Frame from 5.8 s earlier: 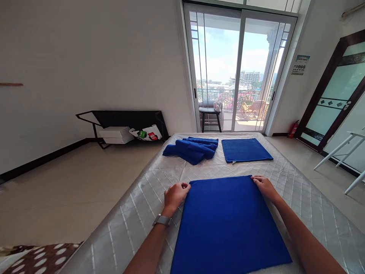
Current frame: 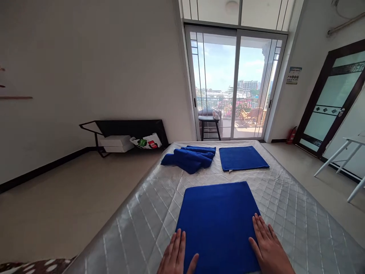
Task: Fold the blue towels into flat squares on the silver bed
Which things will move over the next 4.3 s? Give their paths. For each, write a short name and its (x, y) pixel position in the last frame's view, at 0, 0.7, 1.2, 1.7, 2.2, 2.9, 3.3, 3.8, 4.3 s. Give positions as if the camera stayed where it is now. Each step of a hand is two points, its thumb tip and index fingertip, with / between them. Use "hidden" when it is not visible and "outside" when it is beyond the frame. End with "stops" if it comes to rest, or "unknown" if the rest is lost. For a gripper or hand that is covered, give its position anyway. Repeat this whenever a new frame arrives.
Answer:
left hand: (191, 258)/(185, 232) (200, 247)/(188, 227) (195, 237)/(186, 220) (241, 199)/(235, 188) (202, 196)/(194, 187) (202, 197)/(194, 187) (199, 197)/(192, 187) (246, 195)/(240, 185) (197, 196)/(188, 188)
right hand: (247, 236)/(249, 217) (249, 226)/(251, 209) (238, 196)/(241, 185) (240, 197)/(241, 186) (240, 196)/(243, 186) (239, 190)/(241, 181) stops

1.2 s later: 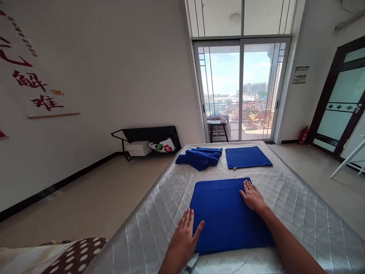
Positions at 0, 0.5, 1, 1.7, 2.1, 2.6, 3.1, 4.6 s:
left hand: (202, 221)/(195, 208) (243, 192)/(238, 183) (209, 189)/(202, 182) (209, 190)/(202, 182) (206, 190)/(201, 182) (247, 189)/(243, 181) (204, 189)/(197, 183) (236, 205)/(235, 194)
right hand: (240, 189)/(243, 181) (242, 190)/(244, 181) (242, 190)/(245, 181) (241, 185)/(244, 177) (241, 185)/(244, 177) (242, 187)/(242, 178) (241, 185)/(243, 177) (243, 196)/(246, 186)

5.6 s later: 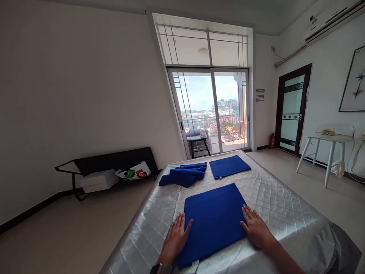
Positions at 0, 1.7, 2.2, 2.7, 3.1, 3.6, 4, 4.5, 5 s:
right hand: (239, 218)/(240, 206) (238, 222)/(238, 208) (237, 220)/(238, 207) (236, 219)/(237, 207) (238, 220)/(237, 207) (238, 221)/(240, 208) (230, 197)/(230, 189) (228, 191)/(229, 184) (227, 191)/(229, 184)

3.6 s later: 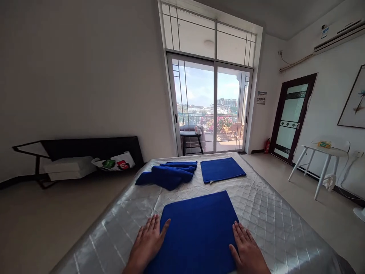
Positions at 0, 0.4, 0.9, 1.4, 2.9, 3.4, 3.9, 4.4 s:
blue towel: (197, 230) (197, 230) (197, 230) (197, 230) (197, 230) (197, 230) (201, 236) (204, 234)
left hand: (163, 230)/(162, 219) (177, 222)/(170, 211) (171, 227)/(166, 214) (205, 218)/(202, 205) (171, 216)/(166, 207) (164, 238)/(163, 241) outside outside
right hand: (227, 243)/(230, 224) (220, 210)/(221, 199) (218, 201)/(220, 192) (217, 201)/(220, 192) (228, 218)/(224, 212) (253, 259)/(244, 260) (250, 251)/(245, 256) (250, 236)/(246, 237)

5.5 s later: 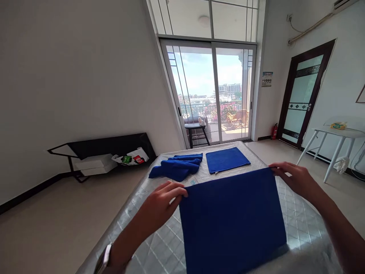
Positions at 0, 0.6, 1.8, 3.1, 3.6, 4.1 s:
blue towel: (233, 221) (224, 138) (226, 160) stops
blue towel: (174, 170) (174, 170) (174, 168) (190, 174) (207, 174) (219, 184)
left hand: (182, 193)/(186, 197) (202, 143)/(204, 141) (192, 170)/(194, 169) (185, 151)/(184, 155) (199, 147)/(200, 152) (208, 157)/(204, 155)
right hand: (272, 169)/(266, 166) (248, 131)/(247, 130) (248, 164)/(246, 164) (249, 163)/(248, 163) (216, 180)/(214, 179) (227, 191)/(230, 185)

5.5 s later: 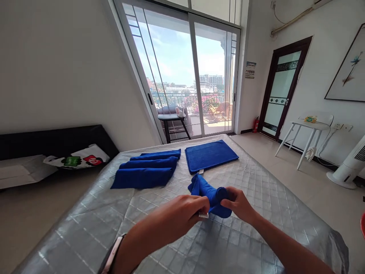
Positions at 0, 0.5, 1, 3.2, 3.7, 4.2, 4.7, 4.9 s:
blue towel: (210, 196) outside hidden (180, 256) stops
right hand: (218, 204)/(217, 197) (268, 214)/(257, 209) outside (176, 217)/(174, 204) (213, 191)/(213, 181) (241, 178)/(242, 170) (168, 218)/(171, 202) (202, 198)/(203, 186)

